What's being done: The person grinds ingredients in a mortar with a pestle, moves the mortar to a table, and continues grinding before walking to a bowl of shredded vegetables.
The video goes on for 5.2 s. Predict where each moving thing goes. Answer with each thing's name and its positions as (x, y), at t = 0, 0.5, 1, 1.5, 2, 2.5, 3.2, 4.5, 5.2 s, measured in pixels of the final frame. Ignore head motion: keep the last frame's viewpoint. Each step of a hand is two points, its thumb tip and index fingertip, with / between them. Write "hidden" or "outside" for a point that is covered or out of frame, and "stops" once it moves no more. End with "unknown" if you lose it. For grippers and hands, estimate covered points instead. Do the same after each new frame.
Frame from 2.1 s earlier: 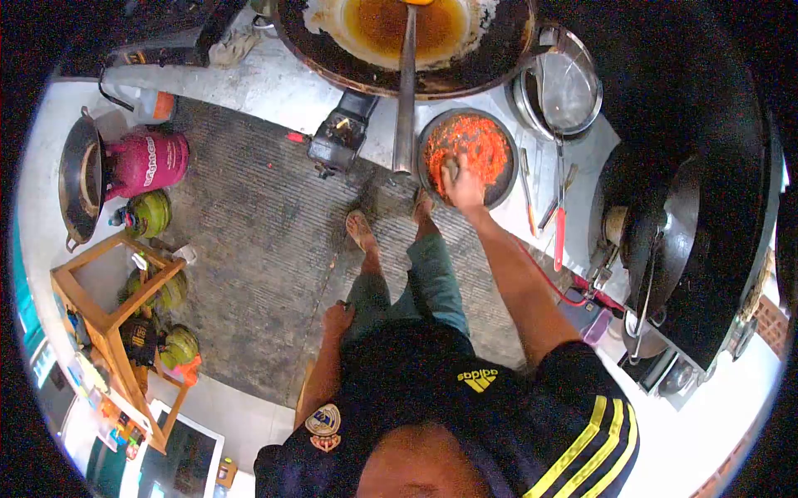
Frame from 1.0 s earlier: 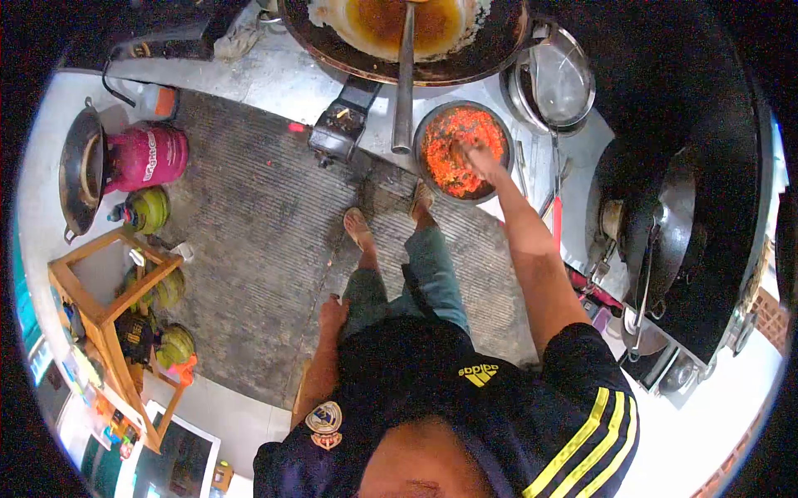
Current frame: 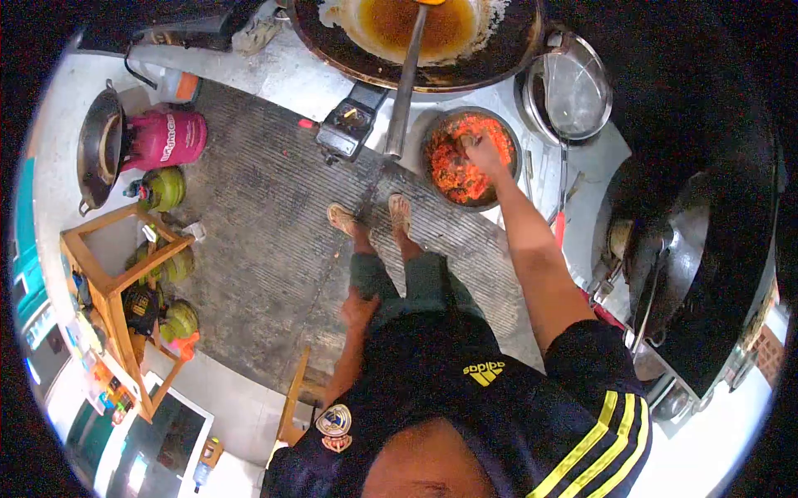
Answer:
stone pestle: (461, 146) (450, 172) (464, 148) (450, 168) (481, 143) (467, 166) (507, 157) (494, 132) (472, 124)
left hand: (377, 299)/(355, 289) (376, 292)/(357, 283) (375, 290)/(363, 282) (376, 289)/(366, 285) (376, 287)/(368, 281) (384, 283)/(377, 278) (382, 260)/(378, 250) (363, 299)/(357, 295) (365, 298)/(358, 295)
right hand: (462, 140)/(470, 129) (448, 172)/(459, 161) (454, 144)/(467, 135) (442, 170)/(461, 156) (470, 149)/(474, 141) (462, 157)/(474, 147) (504, 147)/(505, 161) (491, 118)/(498, 128) (471, 117)/(483, 127)

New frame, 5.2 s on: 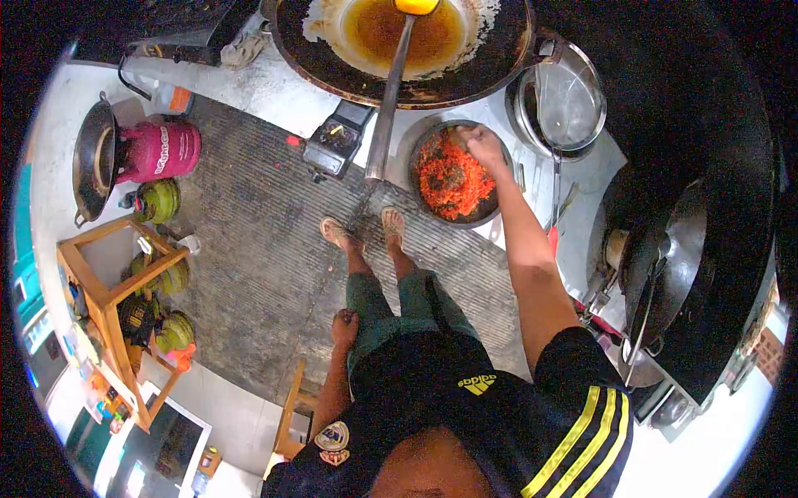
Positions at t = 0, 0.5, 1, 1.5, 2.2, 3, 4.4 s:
stone pestle: (461, 138) (445, 142) (428, 158) (424, 180) (466, 206) (468, 198) (461, 174)
right hand: (460, 131)/(473, 141) (440, 142)/(457, 143) (421, 175)/(436, 169) (425, 191)/(431, 181) (465, 214)/(463, 196) (467, 203)/(471, 189) (461, 174)/(475, 160)

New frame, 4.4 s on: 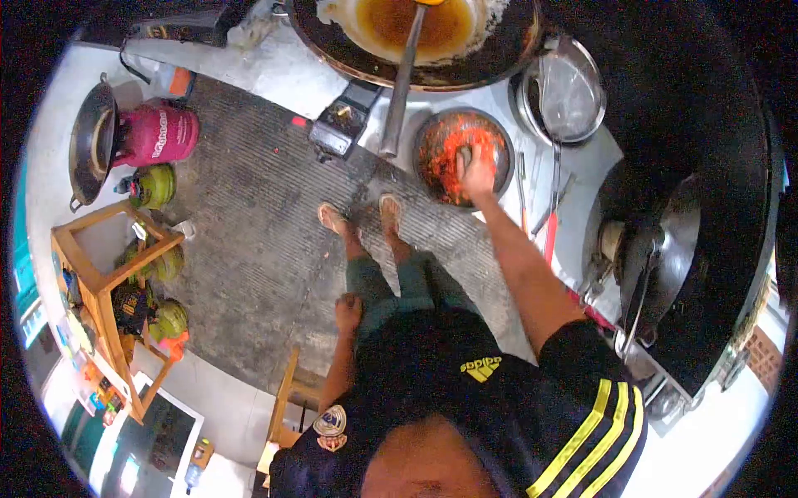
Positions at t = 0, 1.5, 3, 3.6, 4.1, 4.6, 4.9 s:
stone pestle: (464, 159) (459, 172) (447, 170) (465, 160) (493, 186) (483, 172) (477, 156)
left hand: (359, 300)/(352, 297) (342, 281)/(313, 263) (329, 264)/(322, 256) stops
right hand: (465, 158)/(478, 146) (457, 163)/(480, 159) (448, 160)/(464, 151) (464, 153)/(479, 148) (495, 173)/(499, 184) (479, 166)/(493, 172) (475, 147)/(491, 147)

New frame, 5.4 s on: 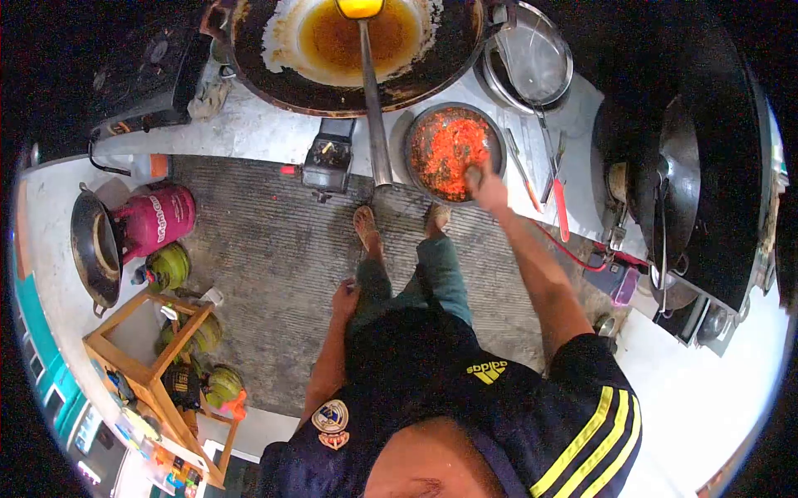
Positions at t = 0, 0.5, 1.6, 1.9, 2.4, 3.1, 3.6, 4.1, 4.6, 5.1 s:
stone pestle: (474, 178) (467, 161) (503, 149) (496, 144) (493, 154) (377, 349) (289, 473) outside outside outside
stone mortar with red chili paste: (454, 152) (454, 152) (454, 153) (453, 153) (449, 166) (356, 358) (304, 471) outside outside outside
left hand: (359, 289)/(352, 283) (361, 290)/(354, 286) (421, 189)/(407, 174) (435, 189)/(406, 176) (409, 199)/(403, 186) (340, 403)/(342, 372) (325, 491)/(322, 476) outside outside outside
right hand: (469, 175)/(484, 163) (465, 158)/(476, 148) (497, 133)/(494, 135) (491, 134)/(483, 136) (485, 135)/(493, 148) (349, 356)/(359, 351) (280, 479)/(285, 473) outside outside outside

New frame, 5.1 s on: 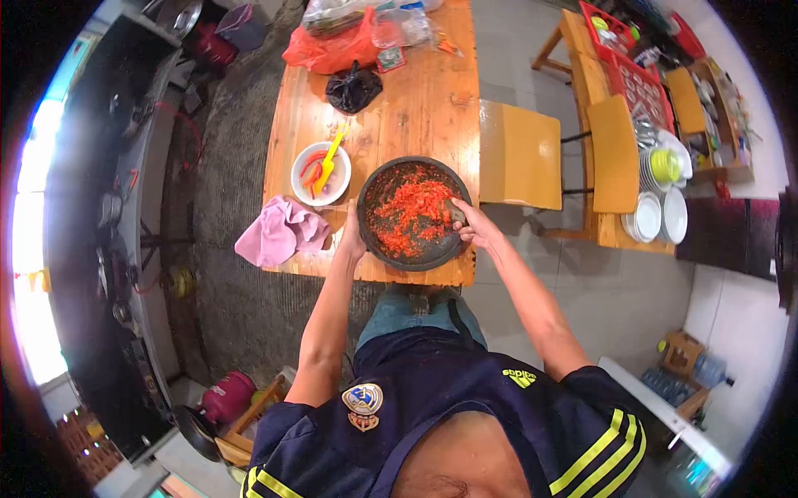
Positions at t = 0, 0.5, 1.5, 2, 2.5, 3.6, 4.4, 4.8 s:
stone pestle: (455, 212) (448, 211) (401, 218) (411, 202) (396, 220) (408, 285) hidden hidden
left hand: (353, 199)/(379, 199) (351, 209)/(365, 209) (273, 252)/(280, 266) (271, 245)/(277, 262) (271, 245)/(277, 260) (299, 438)/(295, 432) (282, 485)/(285, 482) outside
right hand: (455, 199)/(453, 211) (445, 201)/(464, 196) (394, 218)/(412, 213) (402, 201)/(420, 198) (389, 224)/(405, 217) (414, 300)/(416, 275) (255, 401)/(260, 397) (234, 428)/(244, 424)

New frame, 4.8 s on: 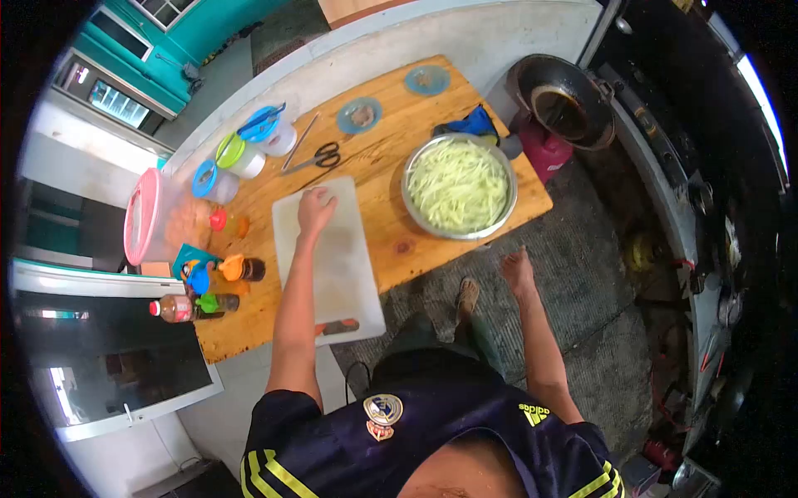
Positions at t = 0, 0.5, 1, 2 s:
black-handled scissors: (318, 158) (318, 158) (321, 152) (610, 463)
left hand: (336, 200)/(324, 189) (315, 163)/(315, 149) (317, 158)/(314, 146) (613, 461)/(621, 459)
right hand: (522, 247)/(509, 251) (561, 241)/(546, 240) (551, 273)/(542, 276) (611, 471)/(620, 469)

